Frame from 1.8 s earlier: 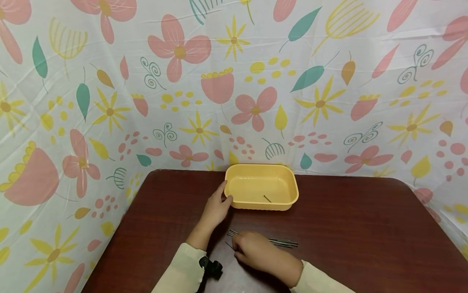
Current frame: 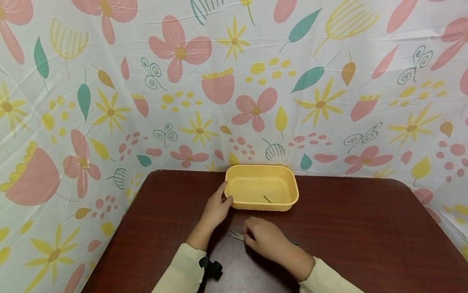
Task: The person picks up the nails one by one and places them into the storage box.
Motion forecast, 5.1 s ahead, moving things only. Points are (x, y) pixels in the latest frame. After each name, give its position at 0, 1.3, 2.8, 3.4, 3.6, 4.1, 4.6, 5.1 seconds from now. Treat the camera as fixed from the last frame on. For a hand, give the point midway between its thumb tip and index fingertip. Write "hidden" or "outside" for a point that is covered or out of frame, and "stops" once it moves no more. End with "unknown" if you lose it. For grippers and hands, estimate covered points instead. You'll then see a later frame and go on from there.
right hand: (254, 236) (271, 201) (277, 185) (279, 193) (278, 198) (281, 215) (286, 234) (291, 240)

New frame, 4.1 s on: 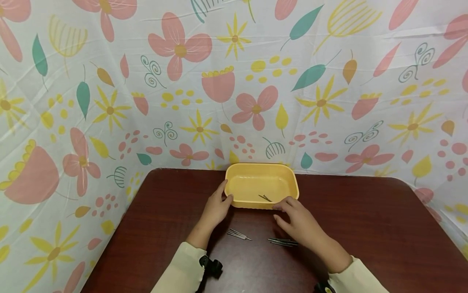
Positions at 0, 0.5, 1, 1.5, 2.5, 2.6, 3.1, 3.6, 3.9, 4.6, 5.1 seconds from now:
thin metal nail: hidden hidden hidden hidden hidden hidden (277, 234) (278, 228) (277, 221) (280, 202) (279, 194)
right hand: (281, 213) (287, 233) (291, 239) (292, 239) (293, 238) (293, 238) (293, 237) (293, 231) (292, 225) (295, 207) (294, 200)

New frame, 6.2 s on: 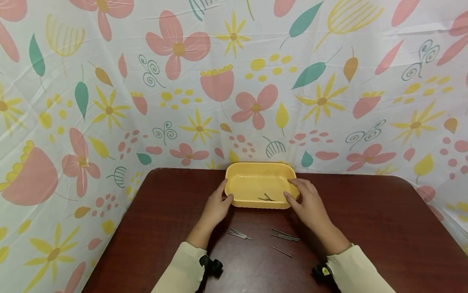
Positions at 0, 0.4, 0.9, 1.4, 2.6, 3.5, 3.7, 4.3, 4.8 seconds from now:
right hand: (295, 187) (294, 189) (293, 197) (287, 214) (289, 233) stops

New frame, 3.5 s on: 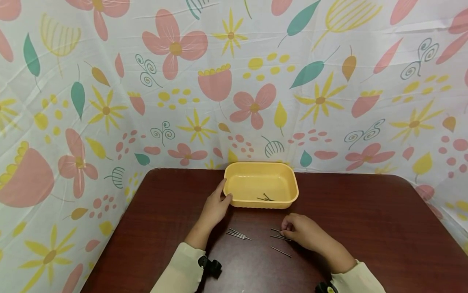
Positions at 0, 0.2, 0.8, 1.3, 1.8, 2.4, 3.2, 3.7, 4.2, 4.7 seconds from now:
thin metal nail: (276, 230) (276, 230) (277, 229) (277, 228) (277, 219) (279, 206) (278, 186) (278, 181) (276, 195) (276, 195)

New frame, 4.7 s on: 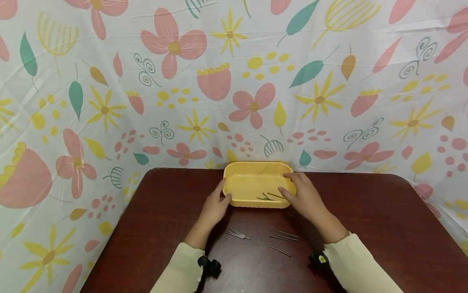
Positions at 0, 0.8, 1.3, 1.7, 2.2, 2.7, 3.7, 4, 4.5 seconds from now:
right hand: (290, 182) (293, 194) (294, 206) (294, 211) (294, 227) (294, 234) stops

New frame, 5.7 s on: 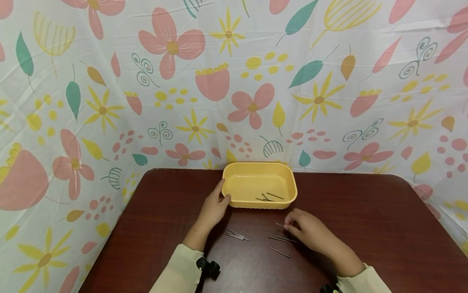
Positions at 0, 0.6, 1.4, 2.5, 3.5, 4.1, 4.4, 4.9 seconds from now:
thin metal nail: (281, 225) (280, 210) (276, 191) hidden (282, 186) stops
right hand: (293, 226) (290, 213) (287, 194) (281, 175) (285, 181) (289, 195) (290, 206) (289, 225)

